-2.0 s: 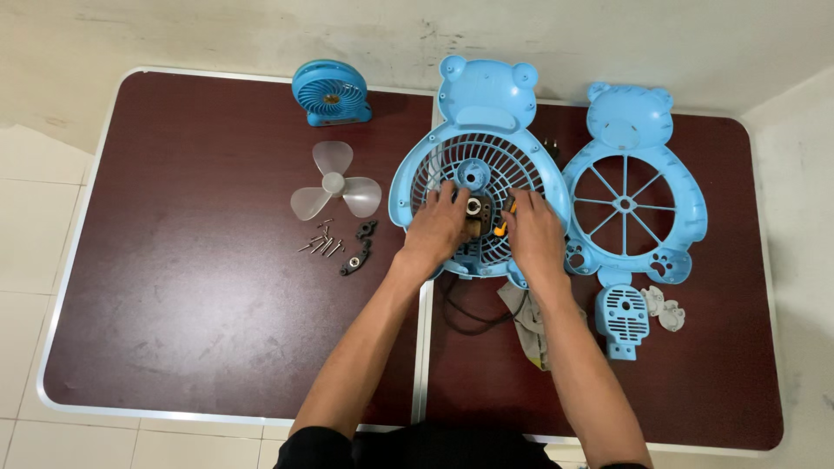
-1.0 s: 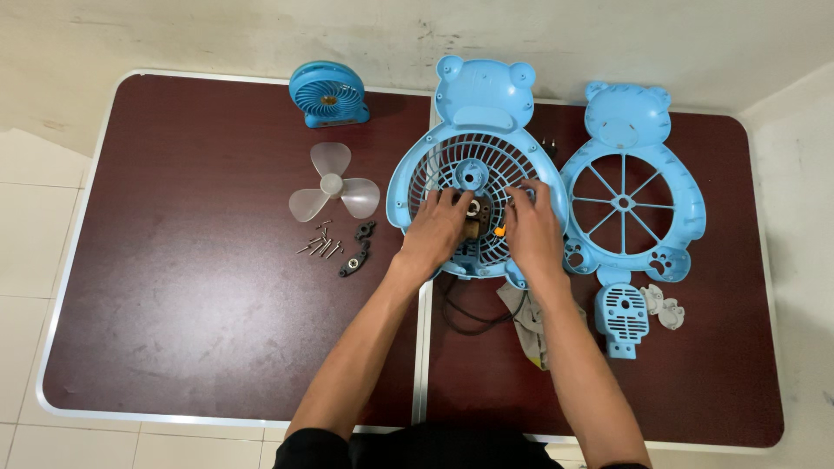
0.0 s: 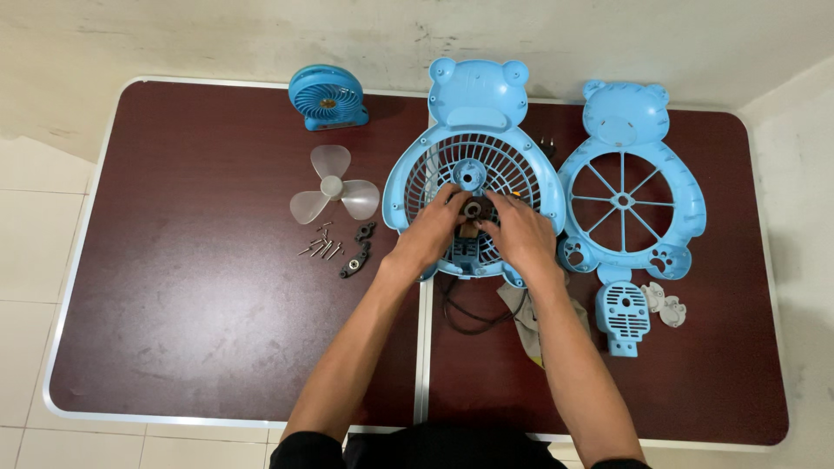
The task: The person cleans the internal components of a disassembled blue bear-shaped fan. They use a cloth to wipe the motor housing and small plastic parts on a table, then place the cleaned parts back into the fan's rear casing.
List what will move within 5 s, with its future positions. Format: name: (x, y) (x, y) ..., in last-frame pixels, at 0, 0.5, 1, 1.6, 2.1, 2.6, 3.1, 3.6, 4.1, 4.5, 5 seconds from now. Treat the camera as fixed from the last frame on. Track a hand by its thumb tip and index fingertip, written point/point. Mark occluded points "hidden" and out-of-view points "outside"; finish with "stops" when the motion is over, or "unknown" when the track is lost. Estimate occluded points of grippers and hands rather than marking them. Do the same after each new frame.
metal rotor with shaft: (473, 208) (469, 212) (469, 211) (495, 200) (500, 205) (437, 229) (298, 254) (248, 281) (237, 285) (315, 310) (315, 310)
left hand: (463, 223)/(468, 194) (453, 219)/(460, 193) (450, 216)/(461, 191) (459, 222)/(460, 190) (482, 231)/(478, 183) (451, 244)/(440, 210) (324, 258)/(309, 241) (282, 279)/(264, 269) (291, 281)/(262, 263) (299, 253)/(283, 239) (393, 256)/(391, 243)
right hand: (480, 227)/(491, 192) (472, 231)/(483, 213) (475, 223)/(475, 214) (522, 195)/(518, 188) (529, 196)/(526, 185) (478, 214)/(475, 200) (476, 221)/(470, 215) (475, 221)/(469, 214) (475, 219)/(469, 213) (487, 211)/(481, 205) (505, 214)/(501, 208)

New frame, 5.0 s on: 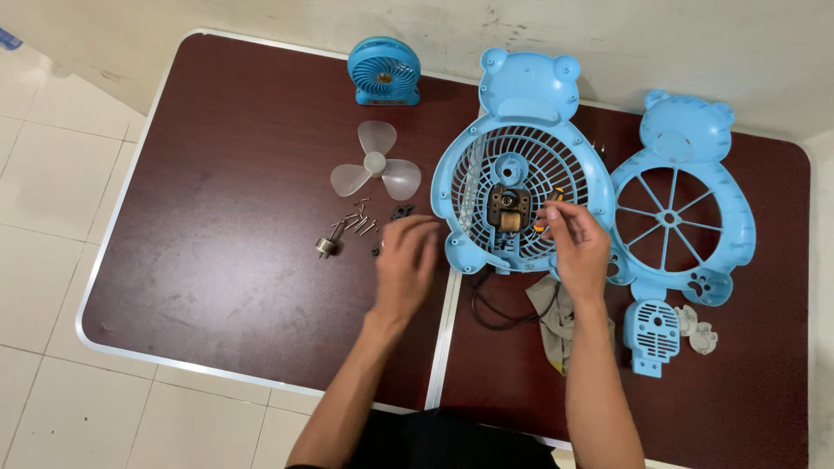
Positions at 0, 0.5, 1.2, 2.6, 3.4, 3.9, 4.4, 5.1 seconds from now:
dark motor stator with coil: (508, 210) (509, 209) (505, 205) (509, 207) (531, 202) (522, 197) (546, 217) (541, 228)
left hand: (432, 239)/(432, 225) (508, 243)/(518, 227) (495, 230)/(510, 216) (489, 234)/(501, 222) (517, 207)/(518, 183) (511, 213)/(512, 181) (523, 245)/(535, 207) (536, 227)/(539, 208)
right hand: (551, 212)/(546, 205) (549, 214)/(545, 206) (510, 231)/(519, 180) (505, 234)/(522, 187) (524, 230)/(560, 180) (515, 236)/(565, 182) (527, 235)/(579, 193) (517, 247)/(575, 213)

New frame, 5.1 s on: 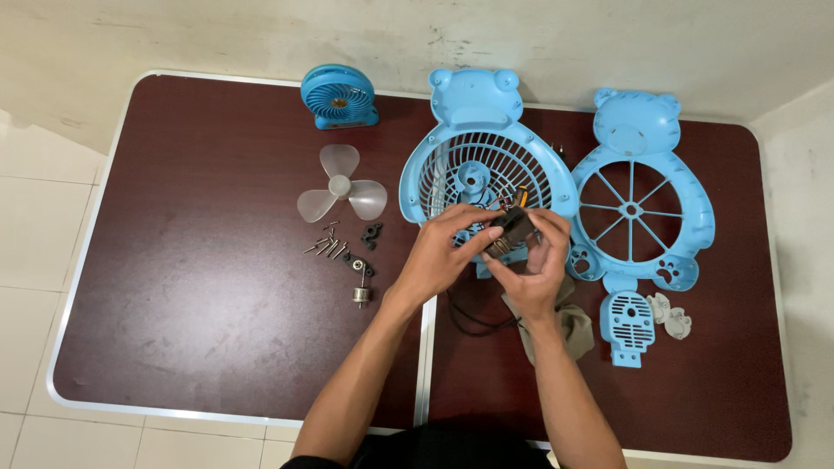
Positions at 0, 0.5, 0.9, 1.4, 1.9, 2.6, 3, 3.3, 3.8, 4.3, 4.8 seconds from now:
dark motor stator with coil: (511, 232) (509, 229) (507, 230) (516, 222) (509, 225) (504, 226) (503, 220) (505, 212) (488, 206) (496, 200) (494, 212)
black bearing bracket: (496, 224) (488, 221) (483, 214) (377, 237) (385, 262) stops
left hand: (496, 235)/(498, 215) (488, 227)/(493, 214) (478, 220)/(482, 207) (375, 246)/(372, 229) (384, 260)/(382, 252) (365, 243)/(365, 229) (462, 239)/(456, 218) (498, 235)/(492, 203) (466, 209)/(470, 192) (489, 215)/(483, 187) (476, 211)/(484, 190)
right hand: (483, 255)/(533, 217) (486, 251)/(530, 219) (482, 253)/(529, 221) (489, 243)/(538, 211) (484, 245)/(529, 210) (481, 246)/(526, 207) (482, 240)/(524, 198) (489, 229)/(528, 191) (475, 241)/(512, 185) (484, 226)/(526, 180) (577, 293)/(592, 266)

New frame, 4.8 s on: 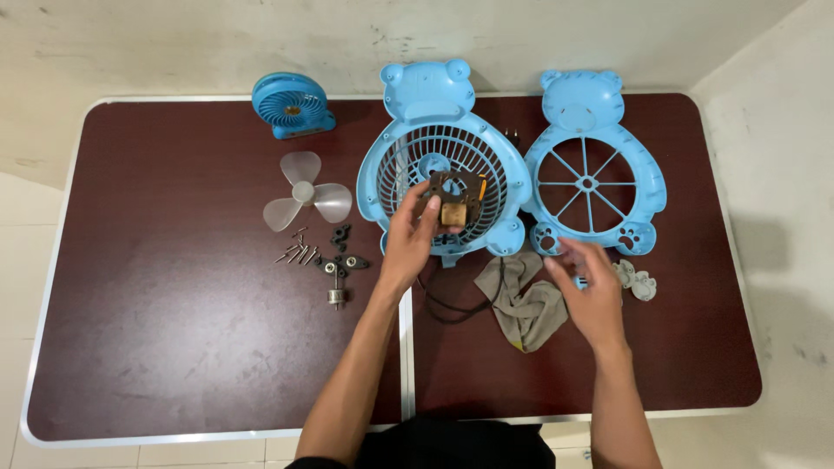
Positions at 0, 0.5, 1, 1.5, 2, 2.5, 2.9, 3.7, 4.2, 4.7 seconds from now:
dark motor stator with coil: (453, 198) (452, 201) (451, 197) (449, 199) (428, 210) (430, 209) (429, 209) (434, 214) (446, 202) (446, 201)
grey-beige cloth: (524, 302) (517, 294) (564, 272) (511, 190) (434, 193) (439, 196) (428, 191) (450, 194) (462, 205) (527, 208)
left hand: (435, 199)/(442, 178) (453, 212)/(444, 180) (449, 207)/(440, 177) (448, 217)/(437, 180) (447, 225)/(441, 191) (448, 226)/(439, 189) (439, 230)/(434, 189) (450, 228)/(445, 192) (449, 230)/(442, 187) (444, 214)/(436, 182)
right hand: (544, 267)/(555, 240) (523, 308)/(536, 279) (569, 275)/(574, 277) (525, 193)/(530, 177) (459, 177)/(455, 161) (443, 184)/(450, 177) (443, 191)/(441, 180) (474, 183)/(473, 169) (469, 188)/(475, 185) (524, 198)/(539, 172)

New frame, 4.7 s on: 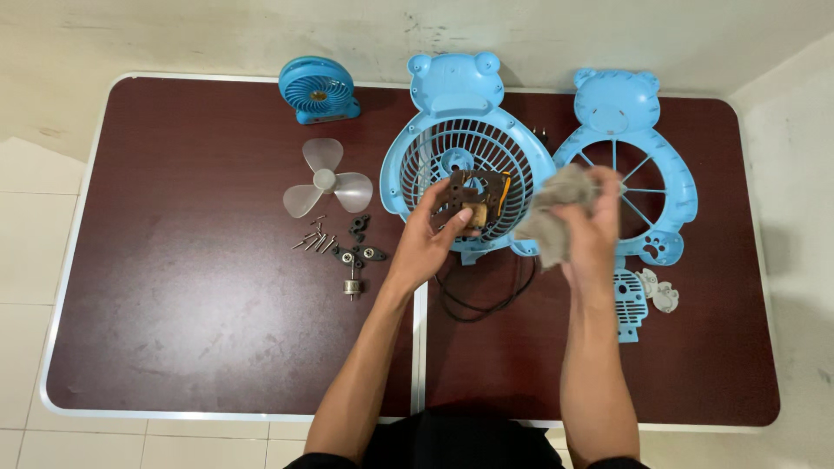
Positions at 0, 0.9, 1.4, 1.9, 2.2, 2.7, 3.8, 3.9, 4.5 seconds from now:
dark motor stator with coil: (470, 199) (472, 202) (480, 212) (472, 212) (470, 197) (476, 208) (473, 211) (467, 217) (461, 226)
grey-beige cloth: (558, 212) (513, 206) (525, 206) (507, 209) (537, 192) (514, 204) (506, 213) (496, 211) (489, 218)
left hand: (468, 212)/(462, 179) (474, 215)/(464, 184) (476, 225)/(475, 203) (473, 223)/(472, 206) (456, 203)/(459, 180) (467, 221)/(465, 200) (474, 224)/(473, 202) (472, 225)/(471, 201) (467, 231)/(466, 216)
right hand: (553, 201)/(571, 176) (497, 198)/(506, 185) (509, 194)/(517, 179) (496, 202)/(501, 191) (535, 179)/(542, 164) (511, 190)/(513, 182) (503, 197)/(508, 191) (490, 206)/(500, 198) (479, 209)/(494, 200)

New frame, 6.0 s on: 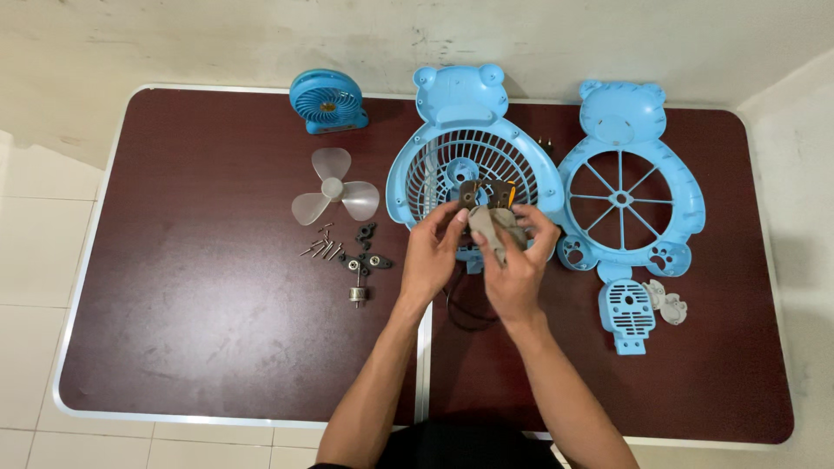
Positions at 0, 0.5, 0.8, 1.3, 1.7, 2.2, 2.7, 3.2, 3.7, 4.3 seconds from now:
dark motor stator with coil: (483, 199) (479, 206) (481, 205) (479, 207) (480, 207) (482, 203) (492, 213) (487, 217) (485, 215) (484, 210)
grey-beige cloth: (495, 231) (499, 225) (488, 244) (502, 230) (502, 230) (490, 239) (517, 237) (515, 237) (502, 230) (499, 248)
left hand: (466, 214)/(471, 204) (469, 218)/(473, 206) (461, 215)/(467, 204) (463, 217)/(470, 205) (467, 219)/(472, 210) (464, 218)/(469, 209) (477, 225)/(482, 212) (483, 227)/(479, 207) (482, 229)/(485, 187) (485, 226)/(484, 185)
right hand: (478, 231)/(492, 215) (487, 222)/(500, 214) (478, 237)/(491, 224) (492, 218)/(502, 212) (494, 221)/(507, 214) (474, 237)/(495, 221) (510, 219)/(510, 210) (503, 220)/(514, 212) (494, 221)/(500, 210) (490, 233)/(499, 222)

